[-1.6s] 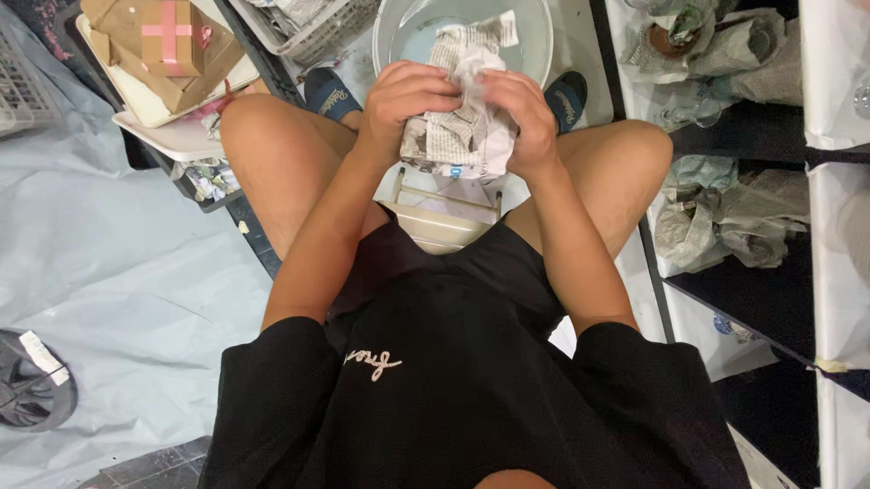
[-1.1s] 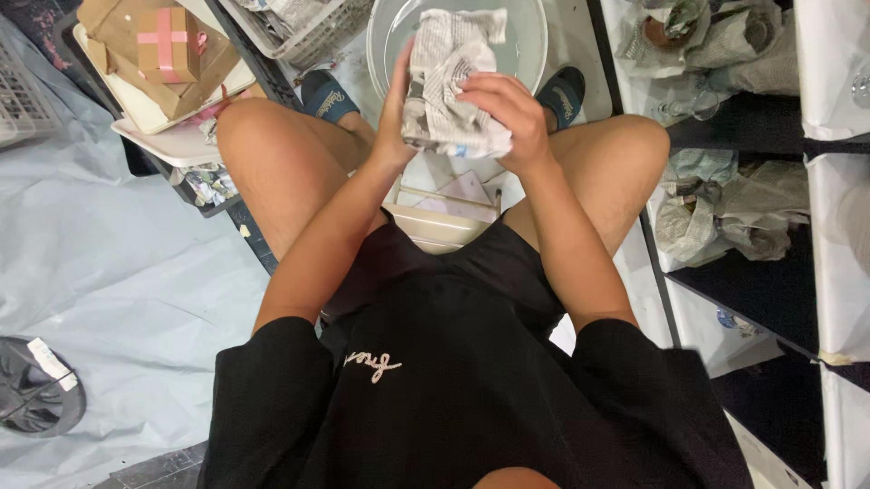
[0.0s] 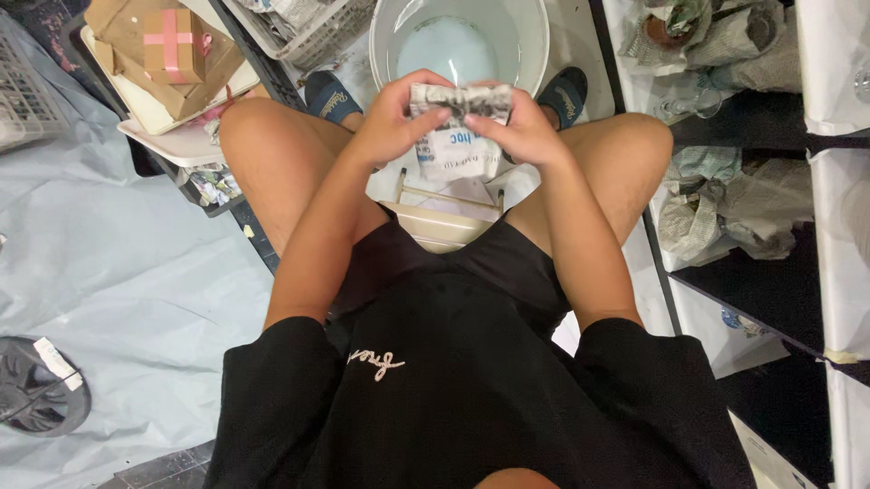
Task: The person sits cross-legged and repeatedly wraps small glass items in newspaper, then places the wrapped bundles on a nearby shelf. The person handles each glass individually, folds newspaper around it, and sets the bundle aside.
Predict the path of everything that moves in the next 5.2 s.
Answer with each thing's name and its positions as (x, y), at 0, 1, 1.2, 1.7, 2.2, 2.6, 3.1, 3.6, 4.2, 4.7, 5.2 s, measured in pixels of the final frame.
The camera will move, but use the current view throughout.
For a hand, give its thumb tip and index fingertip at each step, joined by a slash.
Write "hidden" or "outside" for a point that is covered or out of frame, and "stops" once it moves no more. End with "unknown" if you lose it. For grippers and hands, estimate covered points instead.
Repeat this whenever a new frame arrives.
newspaper sheet with blue lettering: (458, 129) (468, 106) (468, 109) (465, 131) (455, 102) (464, 101) (467, 95) outside hidden hidden hidden
small brown ceramic cup: (663, 27) (663, 27) (663, 27) (663, 27) (663, 27) (663, 27) (663, 27) (663, 27) (663, 27) (663, 27) (616, 43)
newspaper piece with green colour print: (678, 20) (678, 20) (678, 20) (678, 20) (678, 20) (678, 20) (678, 20) (678, 20) (678, 20) (678, 20) (640, 33)
left hand: (446, 114)/(449, 96) (446, 99)/(452, 75) (424, 108)/(443, 103) (425, 131)/(446, 139) (443, 88)/(448, 76) (449, 97)/(452, 96) (451, 81)/(446, 91) (399, 76)/(363, 13) (458, 74)/(464, 55) (510, 117)/(526, 95) (518, 147)/(537, 126)
right hand: (471, 128)/(466, 92) (488, 87)/(493, 74) (485, 111)/(492, 110) (475, 132)/(469, 105) (463, 113)/(469, 91) (478, 93)/(480, 84) (489, 89)/(492, 81) outside (423, 12)/outside (581, 82)/(600, 46) (590, 57)/(605, 48)

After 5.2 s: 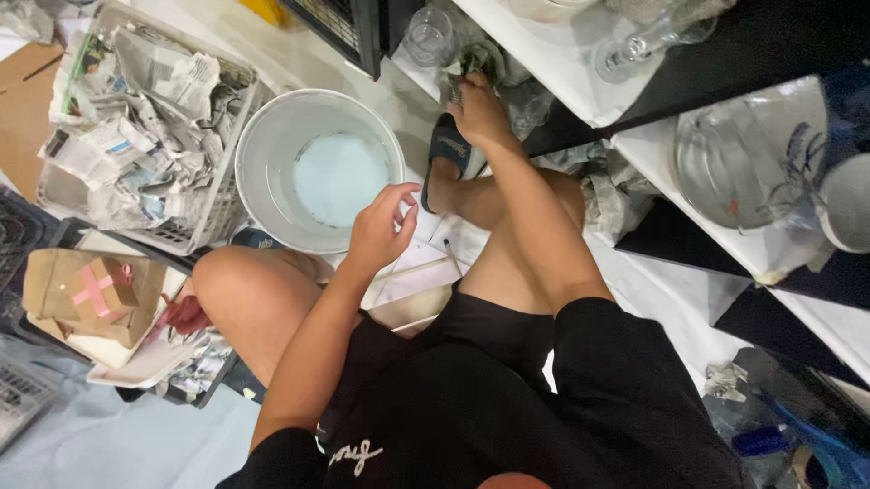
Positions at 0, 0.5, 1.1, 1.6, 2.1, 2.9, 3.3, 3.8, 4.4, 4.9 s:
small brown ceramic cup: (465, 79) (410, 121) (317, 192) (349, 193) (387, 186) (415, 236) (405, 237) (398, 224) (409, 212) (412, 203)
newspaper piece with green colour print: (478, 61) (415, 108) (313, 184) (343, 189) (366, 196) (383, 206) (378, 211) (361, 204) stops
left hand: (414, 210)/(417, 187) (403, 199)/(405, 175) (359, 213)/(284, 165) (341, 221)/(327, 193) (338, 195)/(337, 182) (359, 183)/(362, 170) (363, 179)/(368, 162) (329, 169)/(330, 150) (339, 171)/(341, 153) (350, 178)/(351, 158)
right hand: (453, 99)/(462, 84) (461, 114)/(454, 104) (350, 185)/(341, 177) (386, 187)/(376, 183) (410, 169)/(388, 119) (436, 219)/(391, 179) (435, 232)/(392, 204) (431, 212)/(400, 189) (445, 191)/(434, 176) (453, 200)/(433, 162)

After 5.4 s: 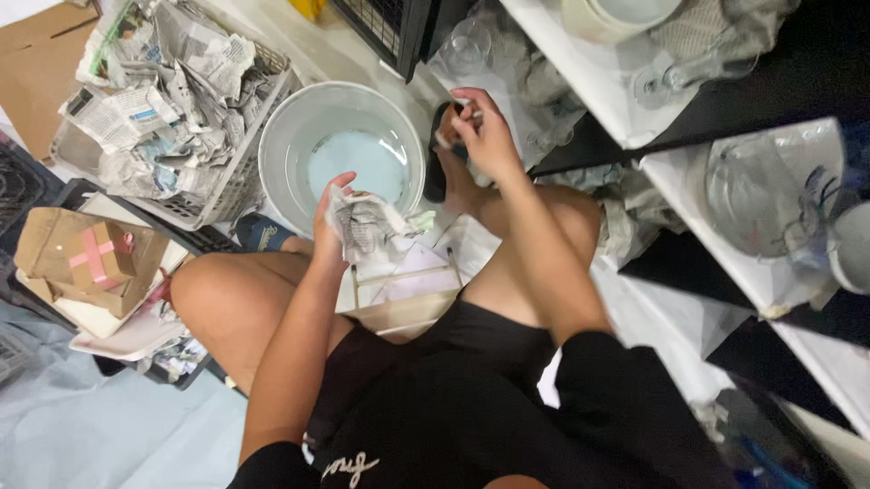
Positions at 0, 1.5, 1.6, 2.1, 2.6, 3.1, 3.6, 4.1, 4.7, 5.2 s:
small brown ceramic cup: (455, 125) (398, 101) stops
newspaper piece with green colour print: (374, 225) (355, 178) (356, 181) (315, 151) (279, 150) (329, 163) (332, 195) (330, 167) (318, 177) (305, 173)
left hand: (339, 183)/(353, 173) (330, 203)/(313, 172) (318, 199)/(307, 180) (292, 186)/(298, 187) (264, 181)/(272, 163) (317, 197)/(322, 194) (310, 185)/(307, 186) (311, 188)/(306, 183) (292, 190)/(291, 186) (277, 183)/(282, 177)
right hand: (455, 122)/(456, 92) (347, 171)/(347, 159) (341, 167)/(339, 155) (354, 135)/(355, 119) (343, 208)/(325, 178) (354, 169)/(338, 128) (336, 180)/(333, 171) (339, 159)/(344, 159) (336, 167)/(337, 163) (331, 170)/(334, 165)

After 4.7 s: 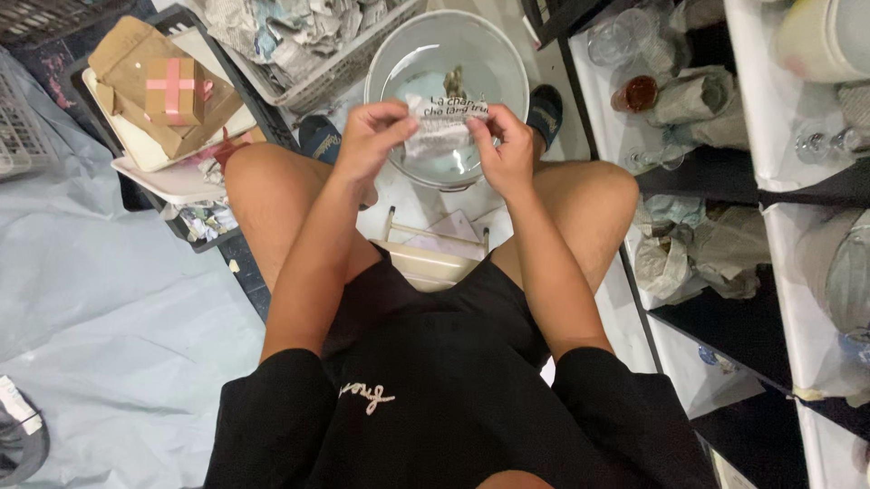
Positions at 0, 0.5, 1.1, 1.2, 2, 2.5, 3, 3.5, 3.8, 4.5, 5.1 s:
newspaper piece with green colour print: (446, 122) (438, 112) (449, 121) (452, 119) (408, 132) (437, 134) (426, 114) (426, 121) (414, 137) (452, 133) (456, 154)
left hand: (414, 122)/(414, 118) (403, 108)/(409, 105) (419, 116)/(423, 122) (425, 125)/(429, 123) (399, 102)/(399, 96) (432, 143)/(420, 117) (415, 116)/(421, 125) (428, 151)/(426, 118) (395, 135)/(380, 140) (412, 116)/(419, 88) (435, 125)/(442, 125)
right hand: (471, 121)/(473, 118) (467, 122)/(471, 119) (484, 112)/(485, 110) (489, 107)/(489, 106) (456, 198)/(449, 167) (486, 128)/(494, 113) (449, 158)/(441, 140) (447, 160)/(446, 137) (432, 151)/(430, 131) (460, 129)/(464, 112) (483, 107)/(470, 105)

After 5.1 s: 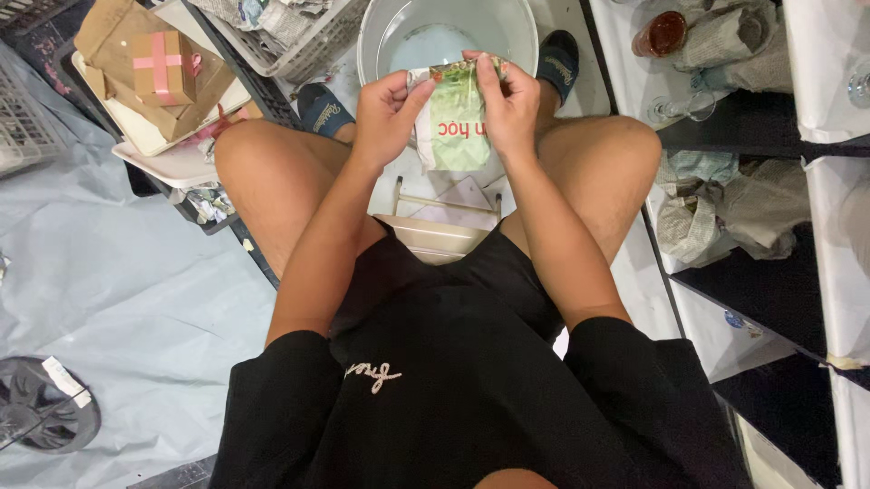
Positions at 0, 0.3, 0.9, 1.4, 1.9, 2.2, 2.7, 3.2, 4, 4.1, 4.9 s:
newspaper piece with green colour print: (454, 117) (455, 116) (446, 89) (449, 106) (444, 106) (448, 114) (453, 130) (449, 98) (425, 107) (423, 103) hidden
left hand: (429, 85)/(437, 84) (434, 94)/(435, 75) (418, 83)/(421, 72) (428, 104)/(430, 97) (417, 111)/(436, 111) (434, 106)/(433, 91) (444, 123)/(441, 120) (426, 106)/(428, 86) (404, 89)/(408, 81) (397, 90)/(400, 78) (367, 72)/(343, 30)
right hand: (480, 61)/(467, 60) (471, 66)/(469, 66) (467, 86)/(465, 75) (464, 106)/(460, 92) (470, 79)/(459, 76) (467, 88)/(462, 81) (464, 88)/(461, 87) (458, 99)/(456, 83) (442, 107)/(438, 81) (441, 91)/(437, 79) unknown

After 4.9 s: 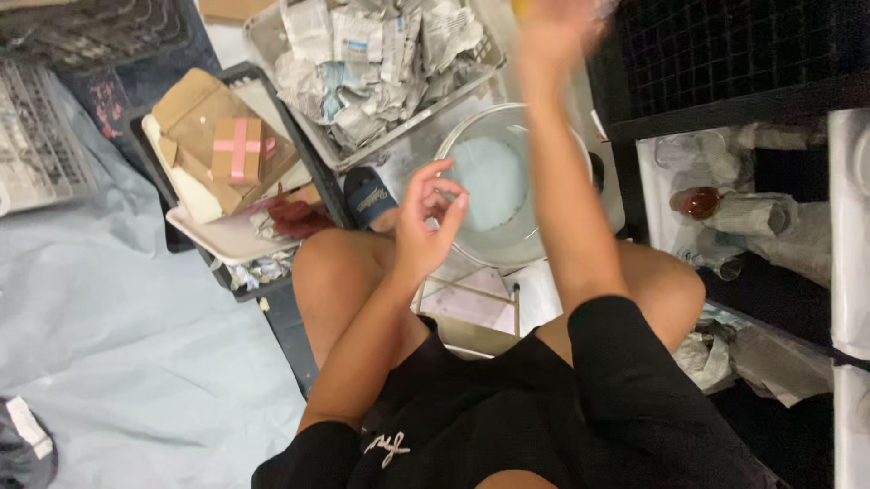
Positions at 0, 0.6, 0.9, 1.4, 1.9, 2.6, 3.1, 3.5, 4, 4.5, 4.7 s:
crumpled black-and-white newspaper wrapper: (756, 215) (756, 215) (756, 215) (756, 215) hidden hidden hidden (671, 230) (561, 241) (567, 230) (600, 244)
clear drinking glass: hidden hidden hidden hidden hidden hidden hidden hidden hidden (604, 272) (710, 260)
left hand: (463, 196)/(447, 159) (548, 216)/(547, 181) (595, 236)/(606, 208) (591, 265)/(615, 245) (596, 272)/(618, 255) (595, 275)/(620, 260) (591, 274)/(612, 259) (548, 223)/(567, 213) (521, 229)/(520, 194) (517, 205)/(523, 198) (546, 218)/(552, 205)

